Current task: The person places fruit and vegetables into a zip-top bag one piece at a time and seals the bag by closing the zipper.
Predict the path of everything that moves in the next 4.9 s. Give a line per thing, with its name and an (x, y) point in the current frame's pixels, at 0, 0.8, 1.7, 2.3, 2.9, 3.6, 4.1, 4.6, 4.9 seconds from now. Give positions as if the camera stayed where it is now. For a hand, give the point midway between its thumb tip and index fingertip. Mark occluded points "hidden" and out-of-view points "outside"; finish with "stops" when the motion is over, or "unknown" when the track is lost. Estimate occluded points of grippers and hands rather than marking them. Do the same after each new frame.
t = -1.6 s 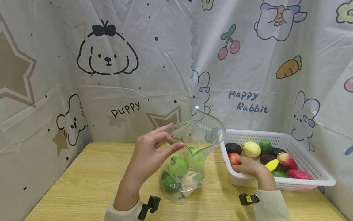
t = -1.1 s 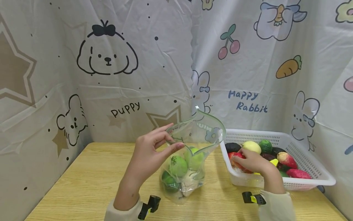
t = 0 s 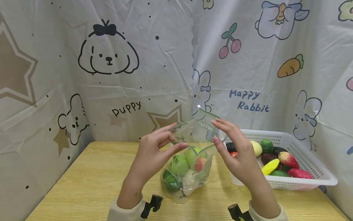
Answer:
round red fruit: (248, 166) (248, 166) (248, 166) (246, 162) (245, 163) (248, 153) (249, 134) (234, 124) (226, 125)
left hand: (177, 147) (177, 146) (177, 146) (176, 146) (176, 147) (176, 147) (179, 138) stops
right hand: (208, 131) (224, 127) (238, 137) (235, 161) (234, 163) (239, 149) (240, 133) (228, 125) (221, 127)

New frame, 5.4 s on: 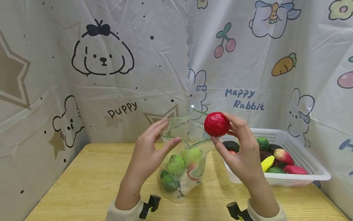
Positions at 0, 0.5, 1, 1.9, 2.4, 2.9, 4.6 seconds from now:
round red fruit: (217, 124) (217, 124) (202, 134) (184, 172) stops
yellow banana: (267, 164) (267, 164) (267, 164) (267, 164) (267, 164) (259, 166) hidden
right hand: (213, 127) (214, 126) (213, 127) (236, 122) (258, 144) (249, 158) unknown

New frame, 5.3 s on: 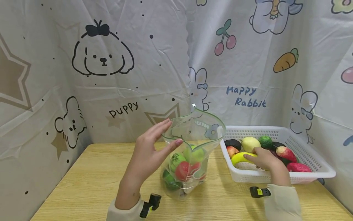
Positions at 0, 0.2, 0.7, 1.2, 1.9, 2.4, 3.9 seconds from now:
yellow banana: (244, 157) (247, 155) (254, 135) (258, 119) (256, 113) (233, 125) (226, 126)
right hand: (241, 156) (242, 154) (250, 134) (257, 120) (256, 118) (229, 128) (226, 122)

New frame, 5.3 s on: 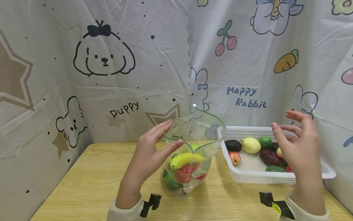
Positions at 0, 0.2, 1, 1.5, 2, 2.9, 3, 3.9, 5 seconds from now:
green avocado: (276, 169) (276, 169) (260, 169) (253, 169) (245, 164) (241, 163) (241, 163) (243, 156) (239, 136)
right hand: (269, 120) (259, 136) unknown

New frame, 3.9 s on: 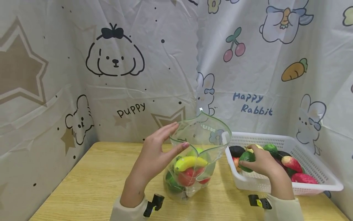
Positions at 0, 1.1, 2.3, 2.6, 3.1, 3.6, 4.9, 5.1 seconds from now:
green avocado: (248, 161) (245, 142) (231, 129) (228, 131) (226, 131) (210, 154) stops
right hand: (237, 154) (237, 135) (226, 131) (222, 132) (222, 132) (222, 132) (263, 127) (273, 134)

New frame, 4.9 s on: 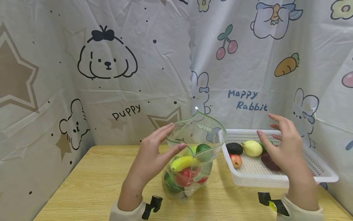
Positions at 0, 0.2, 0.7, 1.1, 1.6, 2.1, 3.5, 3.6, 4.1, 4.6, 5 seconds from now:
red and yellow pear: (288, 158) (288, 158) (288, 158) (283, 154) (279, 154) (269, 163) (263, 144) (259, 138) (242, 115) (220, 124) (215, 126)
dark purple fruit: (270, 161) (270, 161) (270, 161) (270, 161) (270, 161) (257, 163) stops
right hand: (256, 123) (267, 129) (274, 150) (270, 152) (268, 152) (258, 163) (253, 142) (252, 135) (237, 121) (214, 128) (211, 131)

